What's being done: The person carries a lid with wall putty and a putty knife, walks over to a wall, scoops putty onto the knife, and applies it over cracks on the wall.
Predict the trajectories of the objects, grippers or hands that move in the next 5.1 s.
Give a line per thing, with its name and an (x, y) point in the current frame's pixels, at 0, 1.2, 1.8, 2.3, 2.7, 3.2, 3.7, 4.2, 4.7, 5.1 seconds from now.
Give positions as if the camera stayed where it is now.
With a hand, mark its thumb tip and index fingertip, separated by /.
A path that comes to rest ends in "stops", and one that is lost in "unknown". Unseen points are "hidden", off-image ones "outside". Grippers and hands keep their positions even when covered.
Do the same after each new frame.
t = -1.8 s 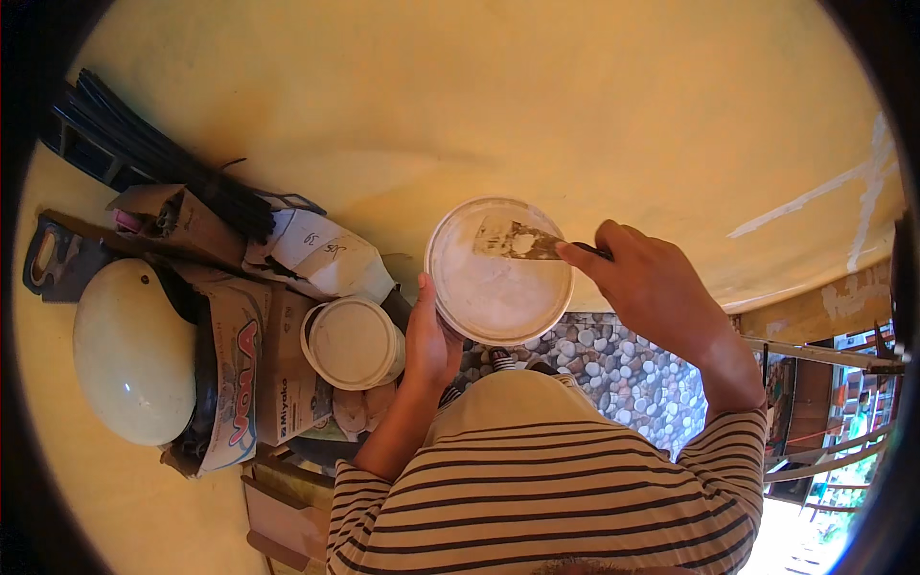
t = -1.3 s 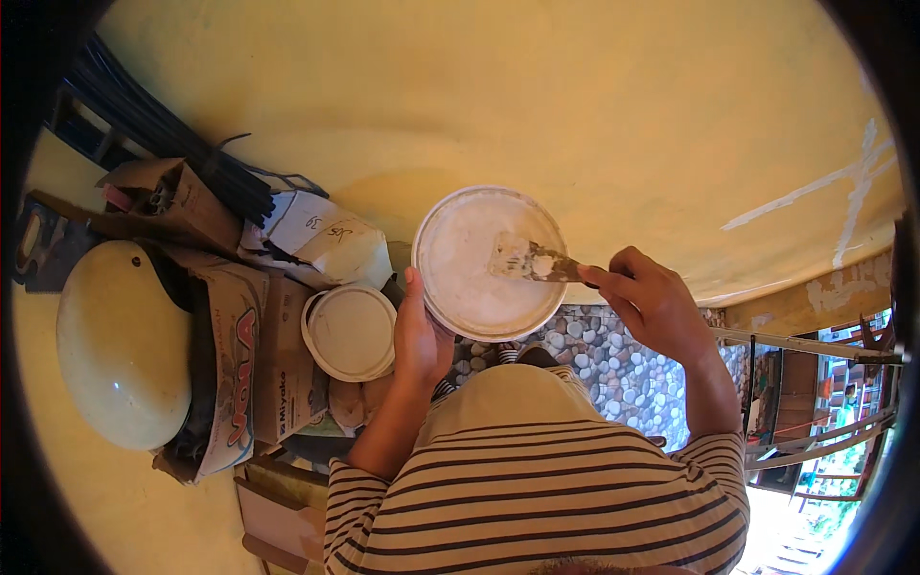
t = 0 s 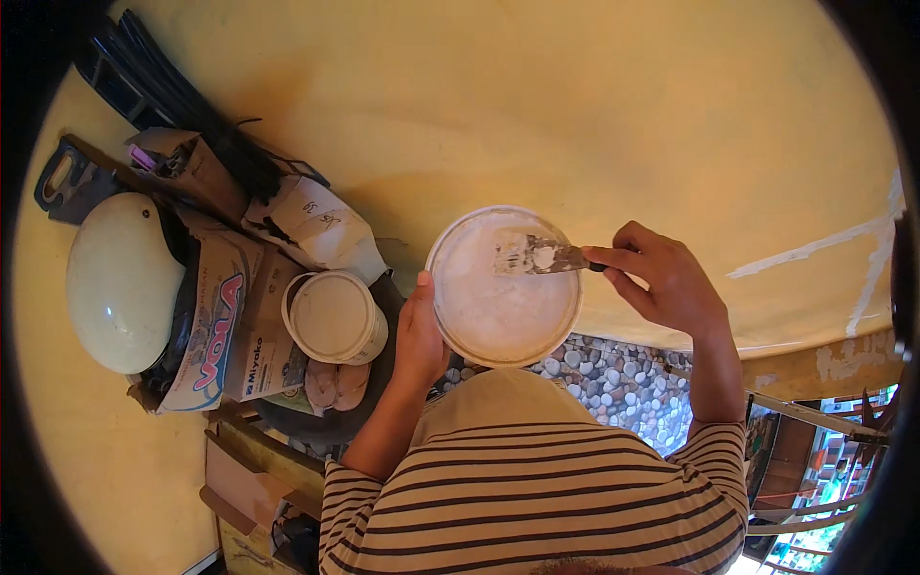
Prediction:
round white plastic lid: (503, 286) (518, 291) (515, 273) (487, 262) stops
black-handled putty knife: (563, 257) (558, 288) (582, 272) (722, 223) (843, 186) (862, 174) (859, 173) (866, 179) (862, 160) (868, 152)
left hand: (423, 274)/(457, 264) (439, 271)/(473, 263) (436, 256)/(471, 245) (412, 249)/(450, 234) (432, 243)/(459, 233) (426, 246)/(456, 240) (432, 244)/(463, 242) (425, 244)/(453, 239) (435, 242)/(462, 238) (435, 242)/(461, 239)
right hand: (616, 269)/(596, 251) (605, 309)/(585, 288) (623, 299)/(612, 271) (724, 260)/(727, 234) (838, 212)/(835, 186) (862, 193)/(859, 171) (859, 194)/(854, 172) (866, 198)/(860, 175) (864, 177)/(857, 155) (866, 164)/(856, 144)

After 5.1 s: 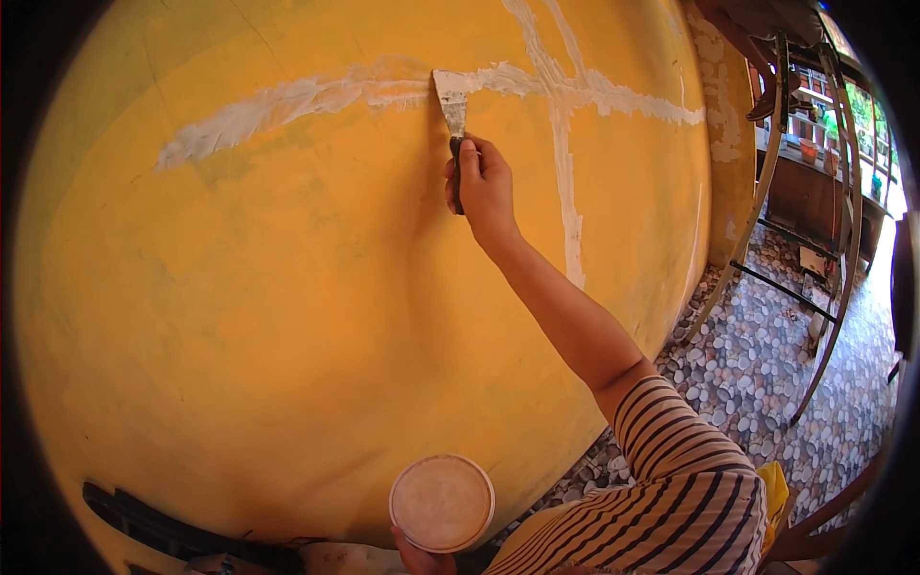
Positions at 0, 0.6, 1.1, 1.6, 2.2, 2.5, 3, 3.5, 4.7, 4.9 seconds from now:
round white plastic lid: (441, 503) (443, 505) (441, 506) (436, 509) (439, 502) (440, 502) (442, 503) (450, 504) (432, 543) (433, 544)
black-handled putty knife: (456, 135) (465, 134) (464, 135) (488, 86) (525, 79) (543, 73) (548, 79) (538, 70) (184, 198) (186, 198)
left hand: (398, 524)/(412, 508) (399, 526)/(414, 509) (402, 527)/(414, 510) (394, 531)/(410, 514) (421, 524)/(419, 513) (409, 524)/(417, 516) (398, 525)/(415, 509) (401, 532)/(416, 510) outside/(400, 553) outside/(402, 554)
right hand: (463, 147)/(451, 146) (470, 144)/(456, 146) (479, 139)/(463, 142) (511, 82)/(517, 94) (543, 78)/(549, 83) (558, 72)/(565, 76) (562, 77)/(568, 80) (551, 77)/(559, 85) (206, 255)/(202, 199) (209, 253)/(205, 197)

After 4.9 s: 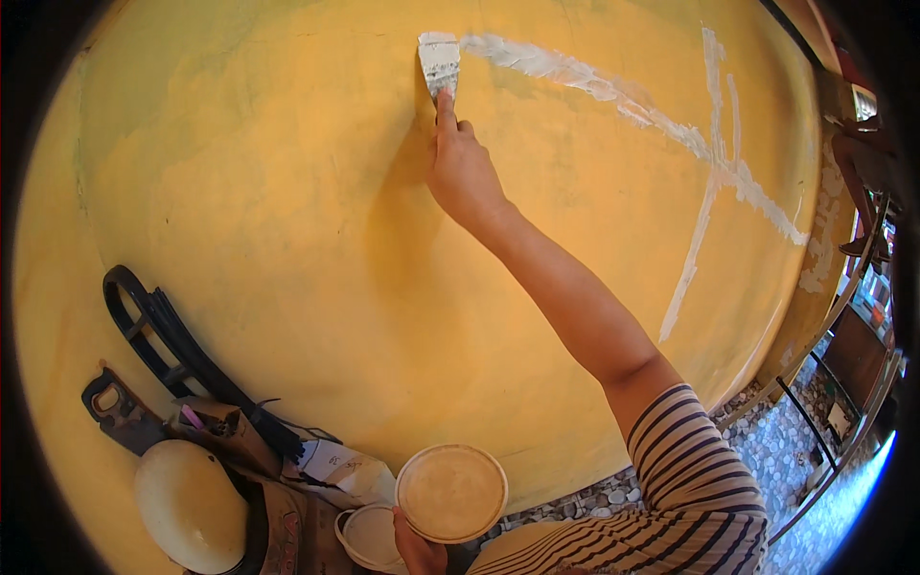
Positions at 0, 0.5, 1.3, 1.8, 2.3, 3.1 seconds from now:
round white plastic lid: (451, 493) (451, 495) (442, 489) stops
black-handled putty knife: (441, 86) (455, 76) (434, 88) (447, 70) (440, 92) (460, 56)
left hand: (396, 511)/(415, 492) (396, 509)/(415, 494) (390, 505)/(403, 490) (381, 493)/(401, 480) (400, 502)/(404, 488) (389, 500)/(404, 488)
right hand: (438, 139)/(456, 96) (439, 130)/(465, 89) (430, 140)/(451, 99) (436, 130)/(457, 88) (437, 146)/(455, 103) (481, 101)/(484, 67)

